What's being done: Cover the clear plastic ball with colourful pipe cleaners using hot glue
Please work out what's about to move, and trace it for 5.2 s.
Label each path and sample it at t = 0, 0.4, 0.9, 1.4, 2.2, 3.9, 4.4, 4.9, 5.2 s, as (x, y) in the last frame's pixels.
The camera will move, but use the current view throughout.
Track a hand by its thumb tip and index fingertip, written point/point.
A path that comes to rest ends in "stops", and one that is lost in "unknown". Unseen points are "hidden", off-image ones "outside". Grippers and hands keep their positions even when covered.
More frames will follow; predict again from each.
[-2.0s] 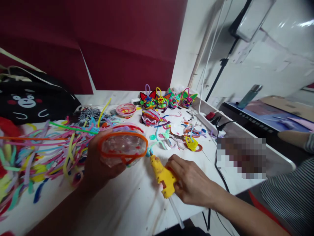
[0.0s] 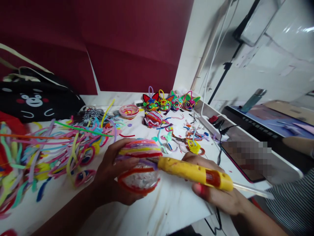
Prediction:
yellow hot glue gun: (195, 173) (194, 174) (193, 175) (197, 176) (202, 175) (204, 183) (202, 185) (198, 187) (199, 187)
left hand: (144, 186)/(137, 161) (144, 187)/(140, 166) (146, 187)/(140, 165) (147, 185)/(139, 164) (145, 185)/(137, 160) (139, 187)/(135, 165) (142, 187)/(140, 167) (143, 185)/(139, 169) (144, 185)/(140, 170)
right hand: (191, 187)/(185, 180) (188, 185)/(186, 181) (189, 188)/(187, 181) (194, 189)/(191, 182) (198, 188)/(196, 183) (196, 195)/(194, 187) (193, 195)/(194, 189) (191, 193)/(191, 189) (192, 198)/(191, 188)

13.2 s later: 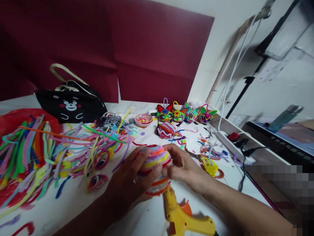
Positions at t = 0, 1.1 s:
left hand: (154, 182)/(159, 169) (151, 182)/(148, 165)
right hand: (164, 176)/(162, 155) (161, 179)/(159, 149)

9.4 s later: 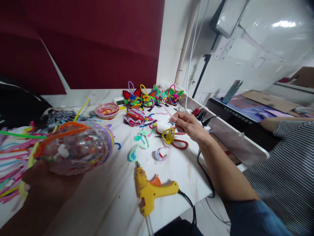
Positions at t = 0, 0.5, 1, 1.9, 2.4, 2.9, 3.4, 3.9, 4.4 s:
clear plastic ball with colourful pipe cleaners: hidden hidden (74, 148) (92, 149) (108, 161) (109, 162) (112, 158) stops
yellow hot glue gun: (149, 190) (149, 190) (149, 190) (146, 201) (161, 196) (151, 193) (151, 194) (141, 195) (128, 208)
right hand: (171, 118)/(172, 123) (174, 118)/(172, 126) (164, 166)/(163, 170) (159, 206)/(151, 198) (160, 202)/(152, 182) (152, 201)/(145, 183) (152, 203)/(144, 184) (147, 194)/(142, 190) (123, 179)/(128, 165)

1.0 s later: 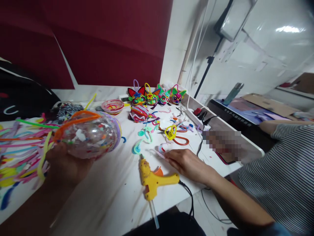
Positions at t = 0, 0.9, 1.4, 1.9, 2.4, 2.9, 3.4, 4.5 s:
clear plastic ball with colourful pipe cleaners: (90, 135) (102, 139) (117, 149) (118, 151) (120, 148) (118, 146) (119, 148) (119, 151)
yellow hot glue gun: (151, 180) (149, 188) (166, 178) (157, 175) (158, 176) (144, 184) (136, 189) (136, 189)
left hand: (66, 140)/(77, 114) (108, 154)/(82, 126) (120, 161)/(111, 142) (121, 162)/(113, 141) (122, 161)/(110, 133) (124, 156)/(109, 130) (126, 157)/(113, 132) (128, 161)/(113, 136)
right hand: (166, 159)/(165, 162) (161, 193)/(153, 187) (165, 183)/(158, 167) (158, 181)/(152, 167) (158, 183)/(151, 169) (150, 183)/(145, 179) (132, 164)/(136, 153) (123, 142)/(129, 138)

